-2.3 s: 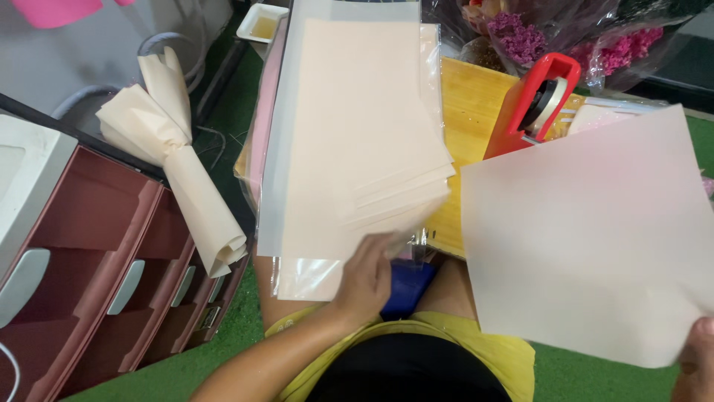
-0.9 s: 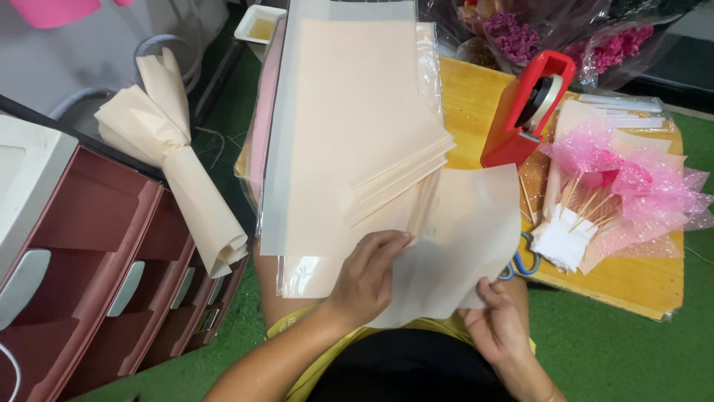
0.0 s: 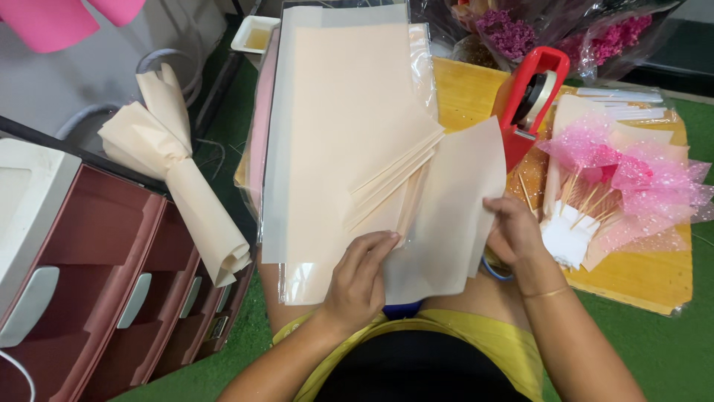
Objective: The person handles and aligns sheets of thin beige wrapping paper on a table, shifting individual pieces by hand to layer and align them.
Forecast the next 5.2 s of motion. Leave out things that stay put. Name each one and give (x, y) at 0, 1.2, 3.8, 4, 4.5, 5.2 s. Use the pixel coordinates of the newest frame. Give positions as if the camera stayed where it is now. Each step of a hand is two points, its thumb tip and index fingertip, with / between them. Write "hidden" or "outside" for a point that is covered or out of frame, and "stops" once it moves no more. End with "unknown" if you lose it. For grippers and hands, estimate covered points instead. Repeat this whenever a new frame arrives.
single translucent beige paper sheet: (443, 212) (460, 186) (489, 184) stops
fanned bunch of beige paper sheets: (377, 151) (377, 151) (377, 151) (377, 151) (387, 160) (385, 165)
left hand: (371, 259)/(394, 236) (390, 268)/(411, 248) (376, 258)/(392, 313) (359, 208)/(357, 202) (378, 189)/(378, 182) (365, 206)/(369, 205)
right hand: (485, 203)/(476, 189) (464, 172)/(471, 168) (535, 261)/(534, 251) (451, 285)/(444, 282) (404, 296)/(397, 293) (423, 224)/(423, 213)

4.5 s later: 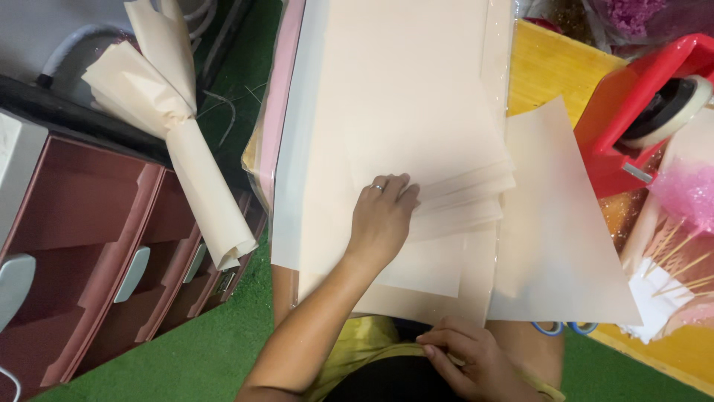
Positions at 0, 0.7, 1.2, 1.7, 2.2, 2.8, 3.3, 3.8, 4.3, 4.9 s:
fanned bunch of beige paper sheets: (430, 162) (429, 178) (432, 187) (442, 179) (423, 177) (422, 173) (412, 167) (425, 157) stops
left hand: (411, 197)/(413, 189) (394, 223)/(399, 221) (420, 269)/(419, 267) (368, 213)/(381, 200) (355, 208)/(353, 197) (340, 212)/(334, 196) (354, 212)/(356, 200) (417, 200)/(422, 186) (388, 168)/(401, 159) (404, 161)/(397, 133)
right hand: (425, 349)/(418, 342) (461, 258)/(463, 241) (471, 213)/(474, 211) (406, 258)/(387, 237) (420, 192)/(425, 157) (427, 179)/(422, 158) (414, 198)/(415, 178) (443, 187)/(431, 170) (420, 203)/(417, 192) (423, 199)/(427, 173)

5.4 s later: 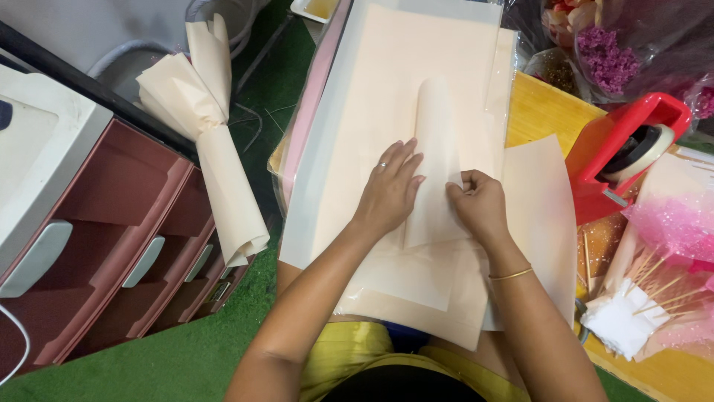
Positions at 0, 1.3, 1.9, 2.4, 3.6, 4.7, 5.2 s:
fanned bunch of beige paper sheets: (437, 173) (435, 184) (433, 186) (435, 188) (431, 186) (426, 190) (425, 189)
left hand: (423, 175)/(422, 156) (445, 213)/(442, 175) (446, 213)/(437, 171) (431, 181)/(436, 165) (428, 176)/(437, 157) (417, 177)/(423, 152) (423, 168)/(423, 149)
right hand: (450, 190)/(453, 185) (461, 203)/(462, 191) (448, 190)/(442, 195) (454, 204)/(443, 202) (434, 201)/(437, 173) (424, 201)/(425, 174) (424, 201)/(425, 172)

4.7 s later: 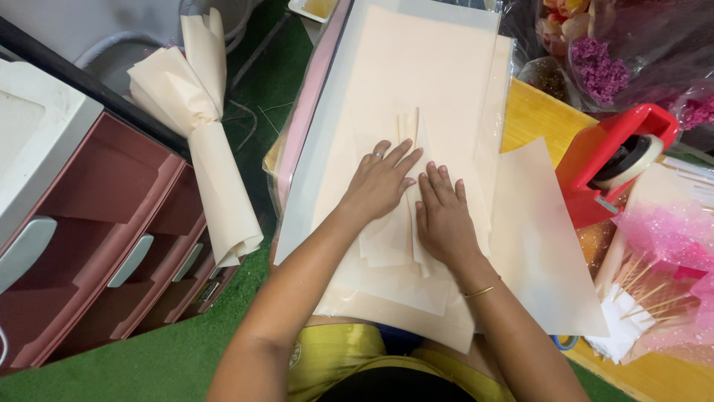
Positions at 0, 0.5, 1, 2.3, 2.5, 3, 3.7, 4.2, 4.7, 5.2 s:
left hand: (413, 179)/(418, 154) (419, 170)/(418, 152) (419, 168)/(423, 148) (420, 170)/(418, 146) (419, 172)/(418, 148) (420, 173)/(420, 147) (429, 201)/(419, 148) (427, 211)/(418, 147) stops
right hand: (419, 203)/(420, 176) (419, 203)/(420, 175) (419, 204)/(420, 177) (416, 208)/(415, 181) (417, 207)/(419, 178) (417, 206)/(423, 179) (426, 273)/(421, 241) (581, 243)/(579, 230) (621, 197)/(621, 206) (586, 223)/(580, 240)

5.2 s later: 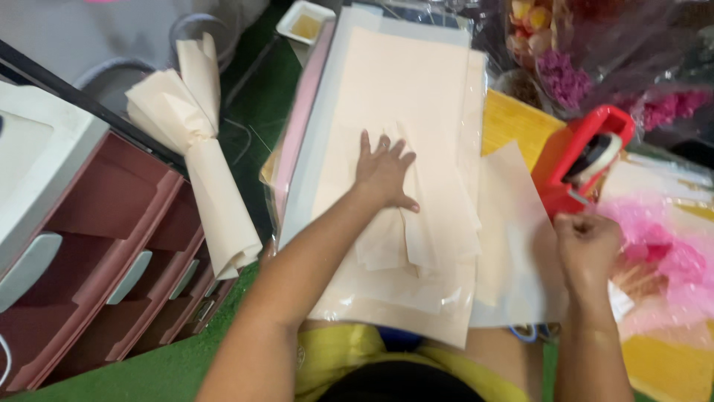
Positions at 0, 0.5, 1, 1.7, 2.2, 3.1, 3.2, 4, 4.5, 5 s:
left hand: (420, 216)/(412, 160) (420, 214)/(407, 159) (419, 214)/(406, 160) (419, 215)/(406, 152) (418, 216)/(400, 145) stops
right hand: (565, 220)/(560, 235) (428, 175)/(418, 142) (423, 180)/(415, 151) (505, 169)/(507, 148) (589, 189)/(579, 197) (501, 203)/(498, 203) (455, 197)/(455, 169) (406, 185)/(407, 169) (402, 184)/(411, 173) (414, 199)/(427, 194)

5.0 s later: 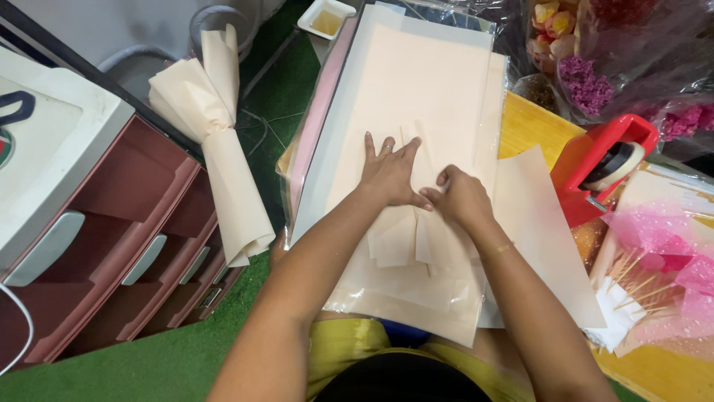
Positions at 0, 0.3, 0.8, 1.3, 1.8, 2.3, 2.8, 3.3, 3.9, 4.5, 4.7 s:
left hand: (430, 208)/(417, 142) (436, 211)/(425, 150) (435, 216)/(427, 158) (439, 177)/(427, 156) (442, 190)/(428, 157) (442, 211)/(434, 207) (442, 256)/(434, 213) stops
right hand: (427, 194)/(440, 189) (443, 246)/(436, 236) (452, 282)/(432, 266) (444, 285)/(434, 267) (440, 288)/(432, 268) (440, 287)/(432, 267) (455, 306)/(448, 284) (606, 191)/(596, 192) (577, 207)/(567, 215) (454, 264)/(452, 229) (452, 264)/(451, 246)

